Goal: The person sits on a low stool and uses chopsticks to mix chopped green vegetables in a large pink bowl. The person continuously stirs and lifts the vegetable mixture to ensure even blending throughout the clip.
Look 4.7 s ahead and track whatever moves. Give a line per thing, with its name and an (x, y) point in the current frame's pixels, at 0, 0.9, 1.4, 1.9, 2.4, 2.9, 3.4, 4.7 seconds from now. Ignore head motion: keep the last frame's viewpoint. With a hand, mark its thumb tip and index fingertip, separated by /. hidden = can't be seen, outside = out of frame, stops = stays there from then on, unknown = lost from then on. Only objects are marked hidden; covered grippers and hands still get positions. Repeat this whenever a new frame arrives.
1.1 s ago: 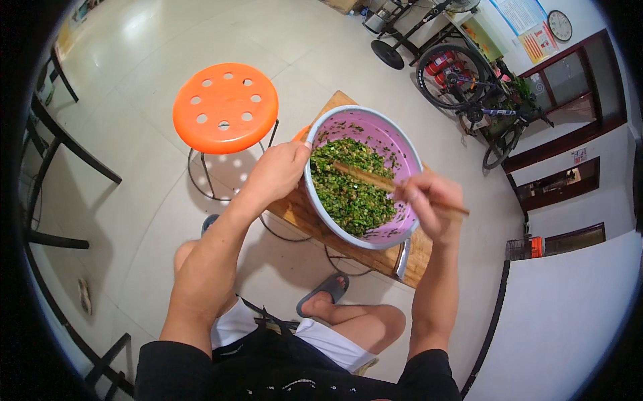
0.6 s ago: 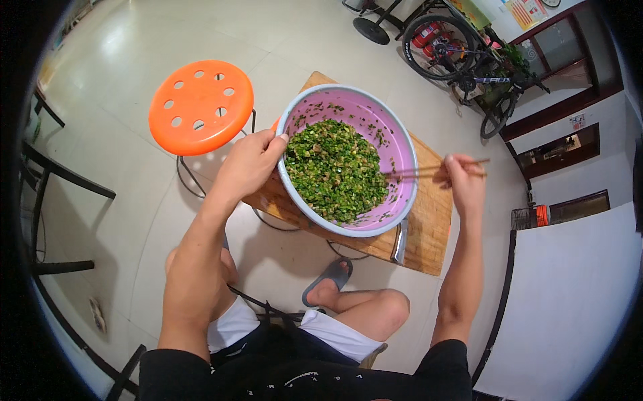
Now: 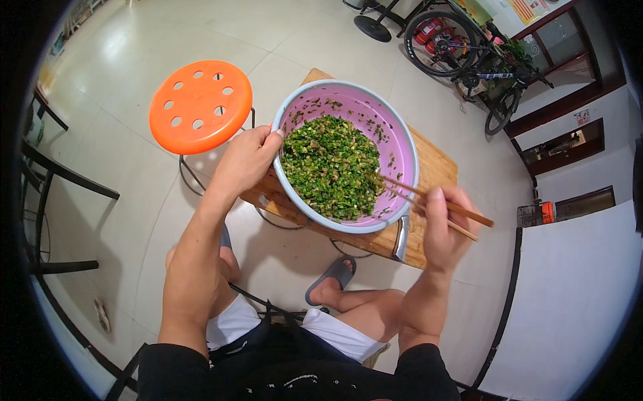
pink bowl of chopped greens: (345, 156) (344, 156) (345, 156) (346, 157) (346, 157) (345, 156) (346, 157) (194, 90)
pair of wooden chopsticks: (430, 205) (378, 216) (389, 224) (395, 197) (400, 191) (374, 220) (224, 116) (224, 116)
left hand: (281, 132)/(267, 152) (278, 133)/(270, 150) (276, 133)/(264, 153) (275, 133)/(262, 151) (277, 132)/(266, 151) (276, 132)/(265, 151) (285, 131)/(270, 150) (139, 109)/(149, 121)
right hand: (429, 193)/(427, 194) (377, 236)/(381, 226) (393, 245)/(400, 234) (396, 212)/(402, 203) (390, 205)/(396, 192) (372, 242)/(375, 226) (419, 192)/(417, 189) (263, 69)/(262, 81)

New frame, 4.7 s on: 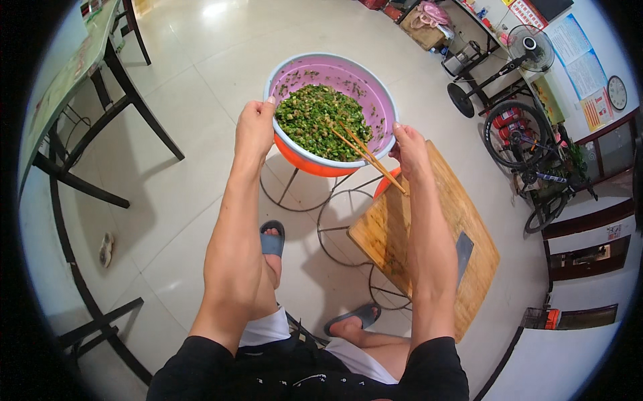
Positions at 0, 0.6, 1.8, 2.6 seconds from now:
left hand: (270, 97)/(272, 114) (268, 88)/(273, 89) unknown
right hand: (395, 122)/(388, 130) (456, 140)/(437, 142) outside unknown

